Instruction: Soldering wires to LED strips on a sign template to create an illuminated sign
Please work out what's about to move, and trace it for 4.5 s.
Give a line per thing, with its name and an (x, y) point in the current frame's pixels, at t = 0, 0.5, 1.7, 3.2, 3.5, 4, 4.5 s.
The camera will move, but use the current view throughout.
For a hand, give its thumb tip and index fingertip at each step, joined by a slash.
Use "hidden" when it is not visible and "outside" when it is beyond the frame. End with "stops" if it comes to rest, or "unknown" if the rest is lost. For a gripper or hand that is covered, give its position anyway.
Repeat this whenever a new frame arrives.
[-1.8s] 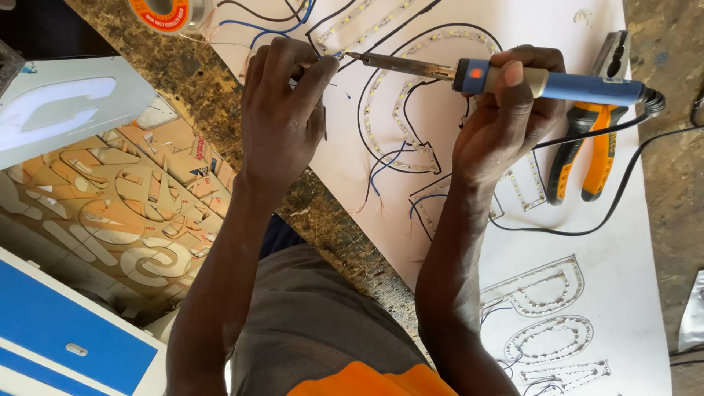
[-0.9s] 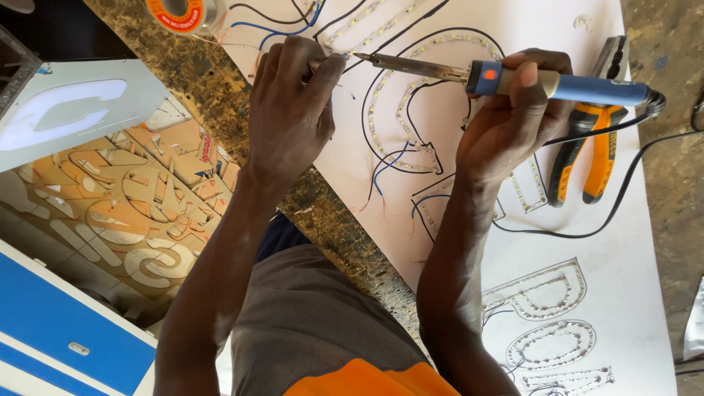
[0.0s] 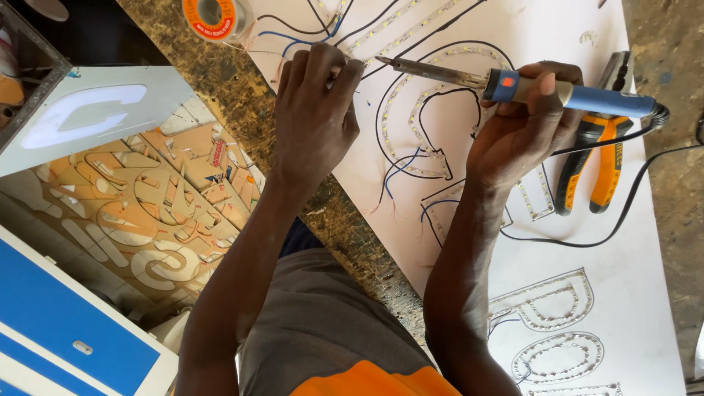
blue-handled soldering iron: (524, 89) (527, 91) (555, 93) (409, 146) (392, 140) (400, 178) (396, 190)
orange and black pliers: (600, 134) (600, 134) (600, 134) (602, 122) (623, 170) (480, 221) (471, 222)
short blue wire: (395, 167) (395, 167) (406, 168) hidden (398, 186) hidden hidden
left hand: (328, 94)/(354, 73) (331, 93)/(355, 79) (416, 171)/(424, 163) (410, 161)/(395, 167) (416, 164)/(409, 158) (442, 207)/(435, 194) (438, 223)/(447, 192)
right hand: (548, 78)/(523, 89) (555, 79)/(532, 85) (587, 102)/(576, 77) (561, 166)/(623, 135) (628, 205)/(650, 166) (458, 260)/(452, 224) (447, 253)/(444, 222)

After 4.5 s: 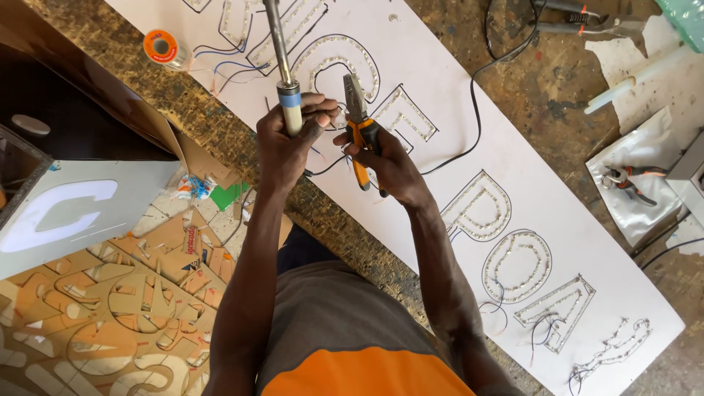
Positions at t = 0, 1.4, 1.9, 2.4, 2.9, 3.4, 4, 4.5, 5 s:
blue-handled soldering iron: (290, 102) (334, 107) (335, 109) (335, 110) (305, 107) (279, 108) (276, 110) (291, 116) (345, 93)
orange and black pliers: (362, 132) (366, 135) (365, 139) (366, 137) (418, 106) (449, 102) (448, 108) stops
short blue wire: hidden hidden hidden hidden hidden (313, 128) (317, 116) (326, 109) hidden
left hand: (326, 119)/(324, 98) (351, 114)/(352, 115) (348, 118)/(348, 124) (346, 119)/(350, 124) (327, 119)/(330, 116) (306, 121)/(307, 113) (305, 113)/(302, 112) (318, 119)/(312, 119) (306, 124)/(306, 113)
right hand: (347, 148)/(340, 132) (350, 149)/(340, 139) (355, 157)/(347, 147) (353, 155)/(351, 148) (406, 121)/(425, 88) (424, 113)/(444, 83) (312, 142)/(313, 131) (311, 160)/(319, 136) (326, 152)/(333, 118)

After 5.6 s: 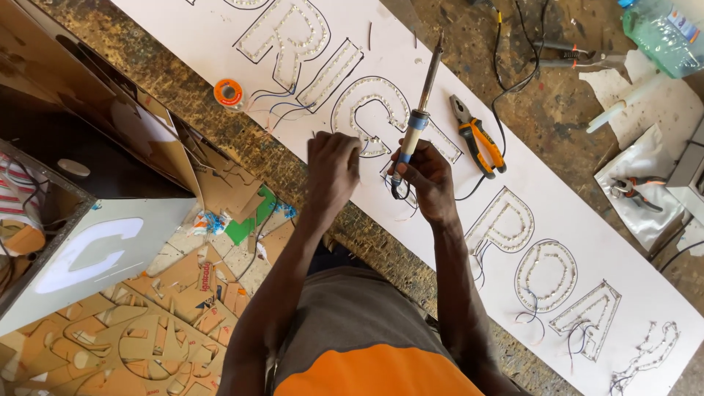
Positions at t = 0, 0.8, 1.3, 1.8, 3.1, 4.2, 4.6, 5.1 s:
blue-handled soldering iron: (417, 124) (410, 132) (404, 133) (392, 140) (405, 138) (468, 158) (440, 160) (426, 175)
orange solder wire spool: (230, 93) (230, 93) (230, 93) (227, 99) (305, 170) (311, 165) (310, 171) (310, 171)
short blue wire: hidden (378, 142) (329, 132) stops
left hand: (358, 148)/(361, 148) (382, 150)/(376, 139) (249, 121)/(228, 104) (243, 100)/(210, 85) (319, 172)/(304, 148) (342, 178)/(329, 151) (374, 178)/(376, 166) (441, 185)/(438, 177)
right hand: (398, 168)/(402, 144) (393, 173)/(395, 151) (386, 172)/(389, 151) (378, 175)/(378, 163) (371, 161)/(386, 154) (435, 165)/(443, 165) (436, 177)/(455, 159) (429, 184)/(437, 176)

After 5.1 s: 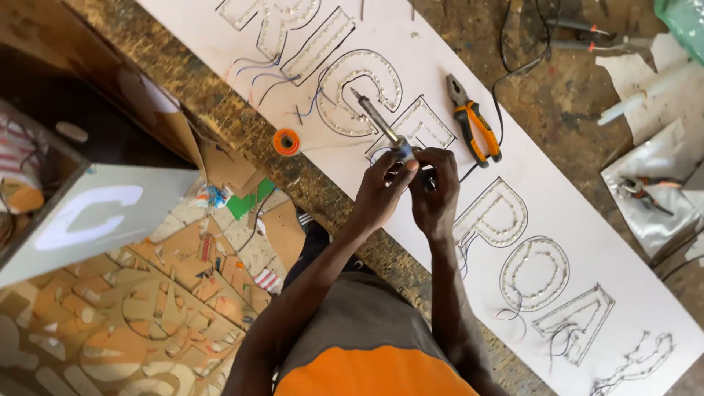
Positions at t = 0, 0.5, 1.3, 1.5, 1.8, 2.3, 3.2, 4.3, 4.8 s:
blue-handled soldering iron: (405, 152) (357, 154) (391, 107) (394, 101) (396, 99) (436, 88) (436, 64) (440, 69) (459, 77)
left hand: (417, 163)/(419, 155) (374, 155)/(378, 154) (358, 175)/(352, 150) (347, 165)/(339, 138) (347, 151)/(342, 135) (349, 153)/(353, 131) (348, 147)/(344, 148) (344, 138)/(345, 136) (334, 139)/(338, 138)
right hand: (408, 163)/(416, 155) (380, 204)/(384, 172) (435, 131)/(397, 122) (433, 111)/(398, 115) (434, 101)/(402, 108) (472, 102)/(437, 92) (468, 71)/(446, 64) (469, 82)/(449, 68) (478, 79)/(457, 92)

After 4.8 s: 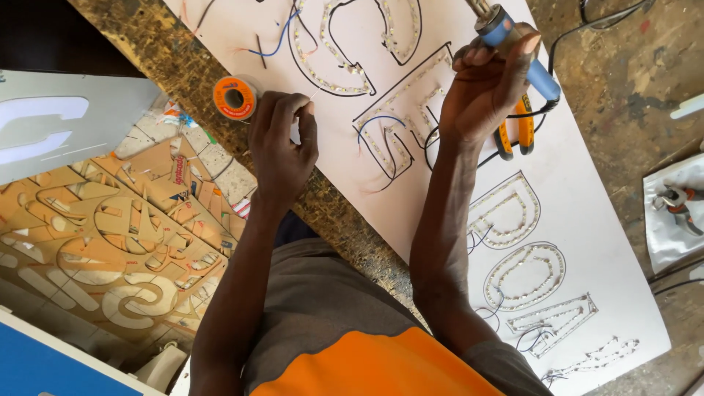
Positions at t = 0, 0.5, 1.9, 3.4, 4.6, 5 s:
blue-handled soldering iron: (503, 35) (472, 76) (435, 68) stops
right hand: (531, 46)/(494, 57) (498, 58)/(480, 71) (450, 41)/(437, 68) (456, 42)/(439, 61) (463, 41)/(443, 63) (459, 42)/(447, 61)

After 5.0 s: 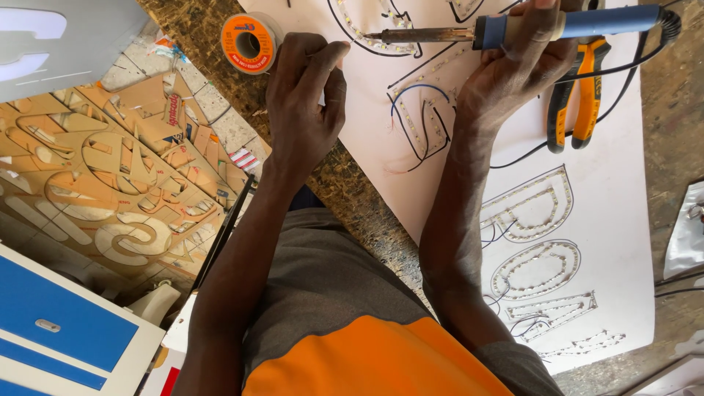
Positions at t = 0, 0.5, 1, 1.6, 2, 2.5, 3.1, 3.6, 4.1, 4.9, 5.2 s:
blue-handled soldering iron: (512, 30) (511, 28) (510, 29) (510, 31) (512, 31) (509, 33) (578, 35) (577, 37) (577, 35) (583, 39) (585, 37)
left hand: (328, 67)/(346, 49) (329, 68)/(346, 50) (331, 66)/(347, 50) (331, 65)/(347, 47) (329, 67)/(347, 50) (330, 68)/(345, 51) (389, 104)/(386, 98) (423, 104)/(431, 92) (426, 123)/(412, 107) (413, 123)/(419, 120) (419, 120)/(420, 116)
right hand: (550, 2)/(521, 25) (551, 4)/(521, 30) (554, 5)/(517, 35) (552, 7)/(519, 29) (534, 25)/outside (554, 12)/(514, 33) (630, 33)/(597, 35) (616, 36)/(573, 66) (621, 36)/(575, 59) (655, 29)/(590, 35) (657, 25)/(597, 32)

